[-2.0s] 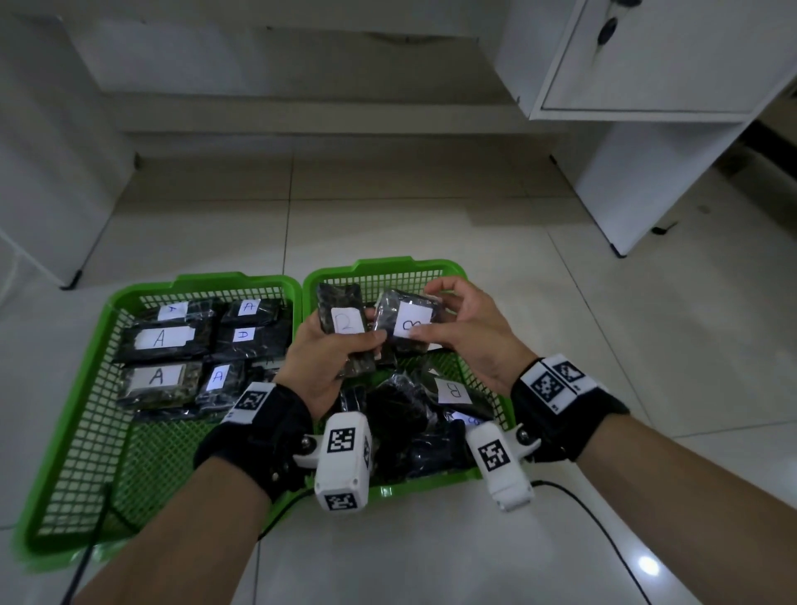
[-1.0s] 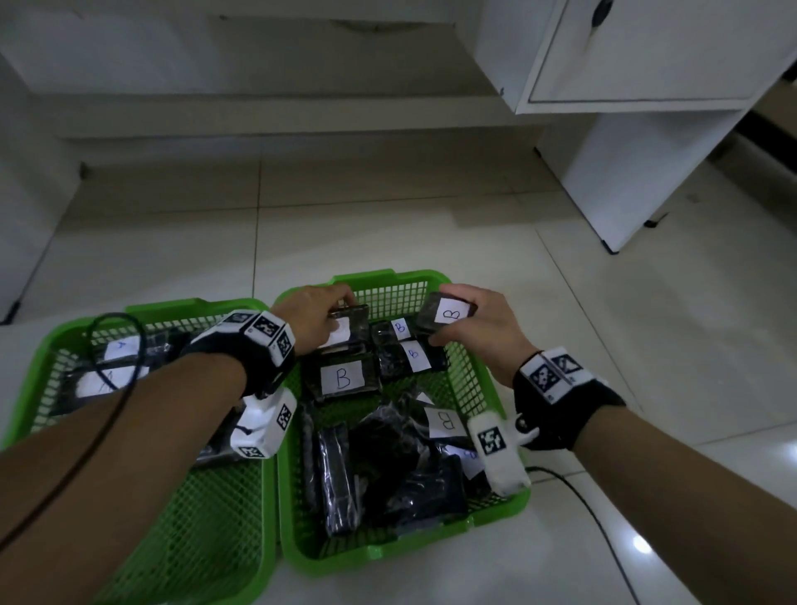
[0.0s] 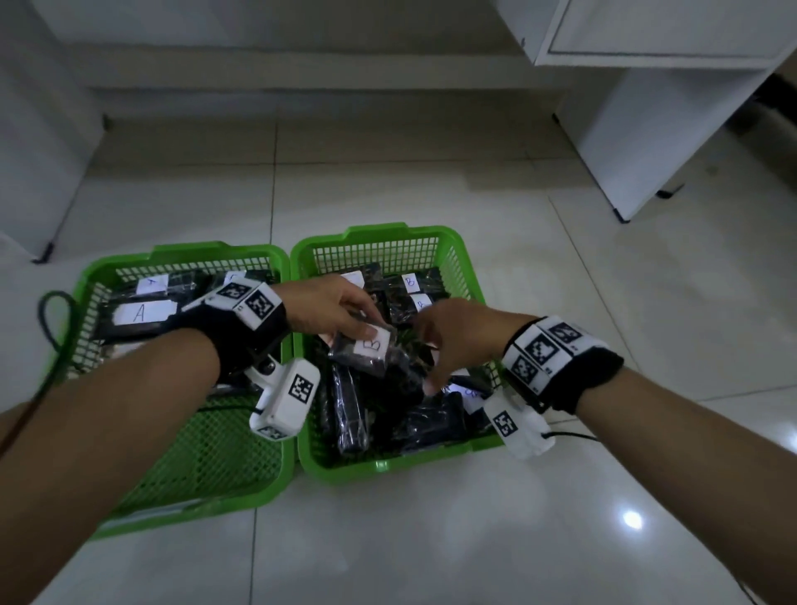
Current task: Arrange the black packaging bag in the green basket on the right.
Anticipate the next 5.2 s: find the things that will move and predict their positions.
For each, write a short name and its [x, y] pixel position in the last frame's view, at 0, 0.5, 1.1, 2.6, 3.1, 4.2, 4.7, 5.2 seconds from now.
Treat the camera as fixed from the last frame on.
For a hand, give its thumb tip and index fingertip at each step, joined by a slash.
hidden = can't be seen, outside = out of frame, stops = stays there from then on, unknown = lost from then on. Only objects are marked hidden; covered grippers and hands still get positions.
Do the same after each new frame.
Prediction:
black bag with B label: [365, 346] [379, 330] [350, 311] [346, 307] [345, 309] [343, 307] [352, 310] [356, 319]
black bag with B label: [450, 293] [447, 307] [431, 280] [402, 274] [412, 274] stops
glossy black bag with B label: [396, 377] [396, 377] [396, 377] [396, 377] [396, 377] [405, 375] [428, 300] [427, 306]
left hand: [374, 335]/[384, 329] [376, 311]/[390, 306] [345, 303]/[352, 291] [349, 340]/[344, 287] [351, 339]/[343, 287] [360, 332]/[344, 293] [361, 341]/[353, 297] [411, 356]/[389, 361]
right hand: [425, 393]/[420, 341] [446, 301]/[442, 300] [433, 286]/[449, 266] [428, 271]/[416, 267] [432, 313]/[430, 301] [396, 370]/[394, 347] [468, 314]/[442, 295] [445, 302]/[435, 263]

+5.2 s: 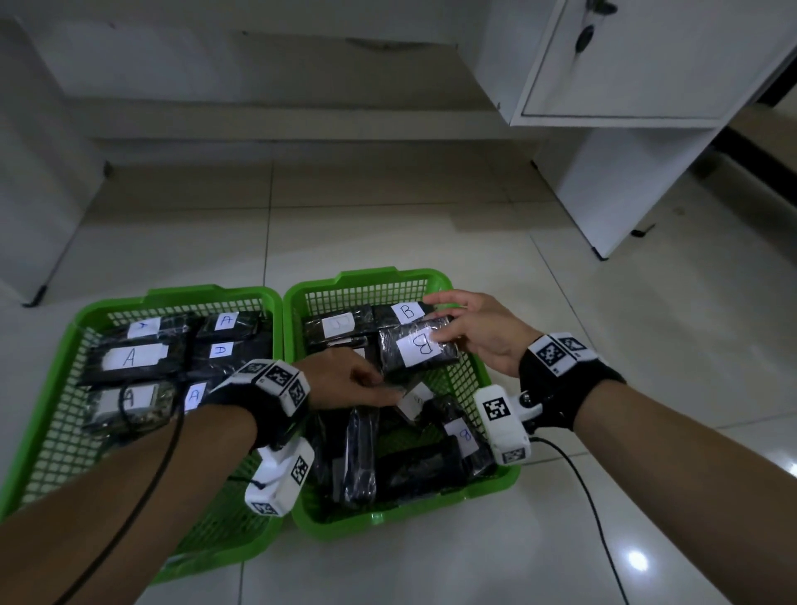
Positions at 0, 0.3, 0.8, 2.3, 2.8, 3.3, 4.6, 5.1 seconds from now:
glossy black bag with B label: [417, 346] [403, 334] [346, 301] [338, 328] stops
long glossy bag with B label: [316, 443] [316, 443] [316, 443] [327, 459] [319, 422] [324, 360] [307, 303] [315, 308]
long glossy black labelled bag: [360, 455] [360, 455] [360, 455] [366, 456] [381, 448] [386, 453] [390, 305] [395, 304]
left hand: [403, 397]/[381, 401] [377, 336]/[375, 338] [345, 349]/[354, 333] [313, 431]/[331, 402] [334, 398]/[333, 382] [327, 318]/[328, 328] [282, 311]/[282, 293] [297, 320]/[293, 298]
right hand: [435, 342]/[425, 304] [409, 325]/[410, 286] [355, 315]/[365, 295] [403, 444]/[360, 425] [411, 454]/[385, 419] [414, 479]/[392, 418] [416, 320]/[407, 297] [413, 322]/[405, 288]

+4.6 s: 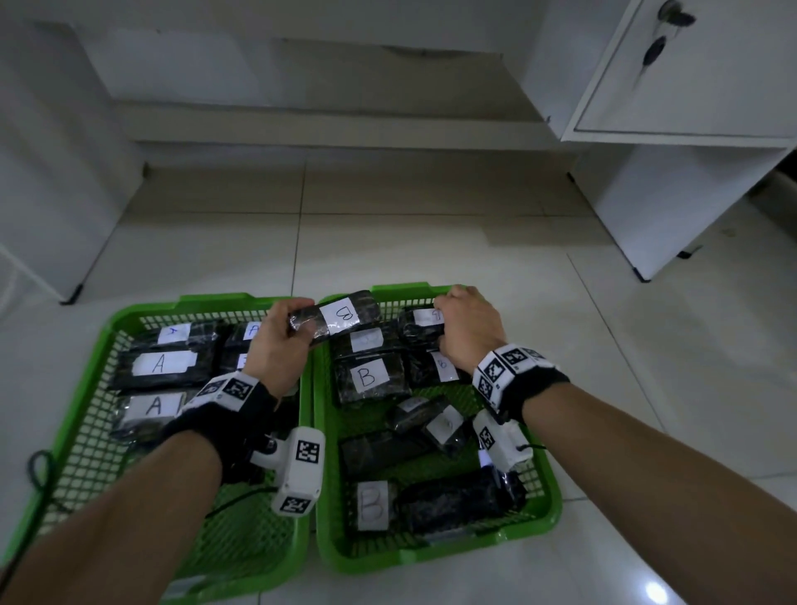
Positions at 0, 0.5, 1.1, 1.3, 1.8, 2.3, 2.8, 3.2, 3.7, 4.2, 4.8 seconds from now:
long glossy bag with B label: [336, 316] [345, 322] [347, 324] [347, 325] [346, 324] [347, 324] [403, 296] [442, 345] [423, 373] [420, 375] [435, 370]
long glossy black labelled bag: [422, 322] [427, 321] [443, 314] [436, 321] [424, 326] [420, 322] [430, 324] [437, 326] stops
long flat black bag with B label: [381, 450] [381, 450] [381, 450] [381, 450] [381, 450] [381, 450] [381, 450] [381, 450] [381, 450] [381, 450] [397, 460]
small glossy bag with B label: [446, 425] [446, 425] [446, 425] [446, 425] [446, 425] [446, 425] [446, 425] [446, 425] [446, 425] [446, 425] [441, 445]
left hand: [313, 325]/[313, 305] [328, 335]/[324, 312] [329, 331]/[326, 310] [329, 331]/[326, 311] [328, 330]/[327, 311] [330, 329]/[327, 312] [409, 346]/[383, 311] [334, 395]/[328, 314] [323, 397]/[322, 314] [339, 391]/[337, 320] [382, 483]/[382, 444]
right hand: [449, 339]/[439, 314] [445, 341]/[438, 305] [439, 307]/[453, 303] [443, 323]/[442, 327] [445, 340]/[436, 320] [445, 341]/[429, 323] [392, 294]/[407, 312] [444, 374]/[450, 340] [443, 378]/[435, 360] [441, 399]/[430, 379] [468, 477]/[439, 449]

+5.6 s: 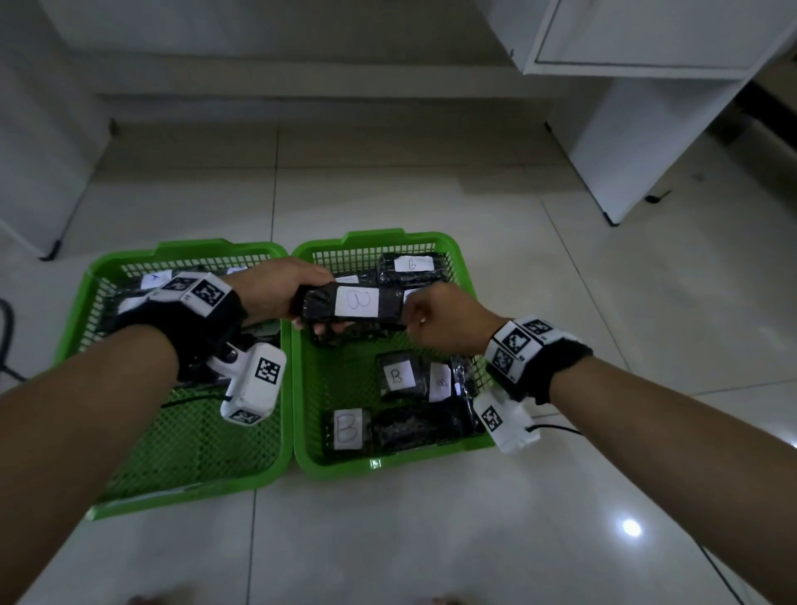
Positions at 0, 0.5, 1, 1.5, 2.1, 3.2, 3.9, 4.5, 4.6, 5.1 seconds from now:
long flat black bag with B label: [354, 303] [352, 256] [397, 269] [404, 292] stops
slim glossy bag with B label: [464, 389] [464, 389] [464, 389] [464, 389] [464, 389] [381, 270] [331, 223] [333, 274] [340, 276] [352, 276]
left hand: [329, 279]/[339, 306] [326, 242]/[339, 257] [339, 304]/[334, 276] [377, 317]/[371, 299] [385, 320]/[387, 320] [372, 297]/[367, 286] [307, 303]/[301, 255] [312, 306]/[318, 258] [319, 311]/[339, 276] [336, 316]/[358, 288]
right hand: [414, 331]/[407, 331] [388, 279]/[382, 223] [411, 305]/[412, 268] [427, 319]/[433, 282] [430, 347]/[437, 332] [398, 284]/[410, 266] [336, 233]/[351, 252] [342, 290]/[344, 273] [343, 290]/[345, 276] [420, 283]/[409, 280]

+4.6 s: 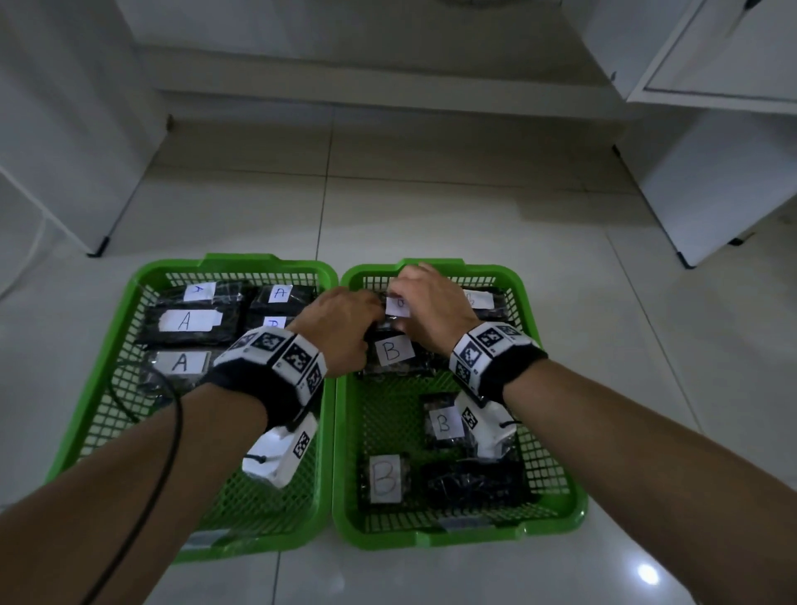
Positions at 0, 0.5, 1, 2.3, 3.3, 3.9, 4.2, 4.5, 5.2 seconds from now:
small black bag with B label: [443, 422] [443, 422] [443, 422] [443, 422] [362, 304] [349, 297] [372, 314] [402, 365] [383, 307]
small glossy bag with B label: [490, 434] [490, 434] [490, 434] [490, 434] [448, 342] [381, 350] [382, 352] stops
thick black packaging bag: [473, 482] [473, 482] [473, 482] [473, 482] [473, 482] [473, 482] [473, 482] [463, 487] [479, 365]
left hand: [368, 344]/[392, 307] [384, 350]/[409, 319] [416, 418]/[408, 414] [410, 379]/[421, 356] [349, 297]/[352, 302] [327, 292]/[331, 303] [355, 306]/[360, 303] [403, 344]/[403, 350] [367, 284]/[380, 279]
right hand: [393, 320]/[396, 305] [478, 321]/[465, 316] [462, 388]/[469, 394] [488, 361]/[476, 346] [458, 350]/[439, 314] [378, 367]/[385, 348] [406, 363]/[415, 355] [470, 508]/[456, 466] [478, 350]/[465, 359]

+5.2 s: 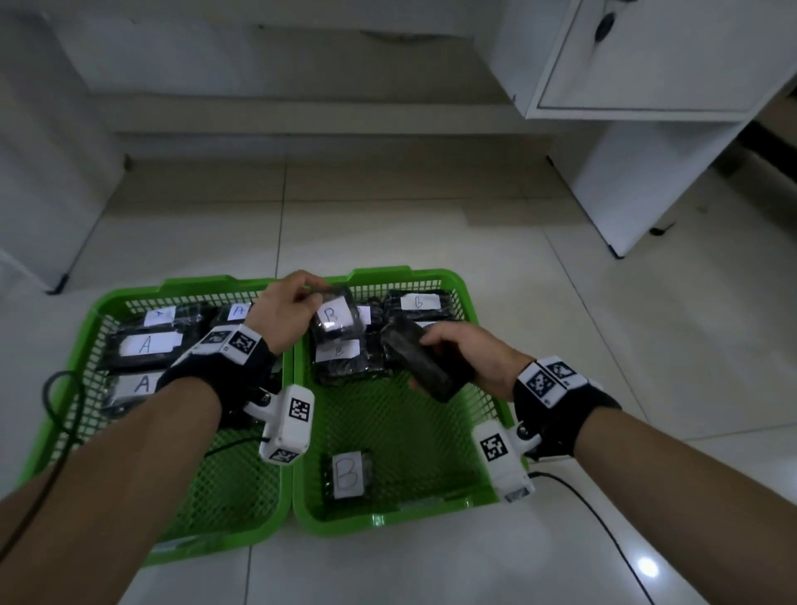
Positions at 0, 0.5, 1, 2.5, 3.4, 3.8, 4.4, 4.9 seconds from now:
small black bag with B label: [335, 314] [339, 356] [340, 347] [335, 346] stops
thick black packaging bag: [425, 358] [415, 334] [447, 303] hidden [413, 381] stops
small square bag with red B label: [347, 474] [347, 474] [347, 474] [347, 474] [376, 329] stops
left hand: [316, 294]/[329, 289] [349, 374]/[342, 333] [346, 365]/[343, 317] [337, 375]/[335, 316] [335, 367]/[332, 317] [335, 368]/[330, 317] [333, 365]/[334, 318] [306, 341]/[299, 325]
right hand: [420, 343]/[411, 353] [403, 365]/[415, 316] [427, 324]/[447, 290] [386, 433]/[393, 421] [367, 323]/[366, 311] [381, 352]/[374, 314] [384, 359]/[373, 316] [371, 357]/[372, 306]

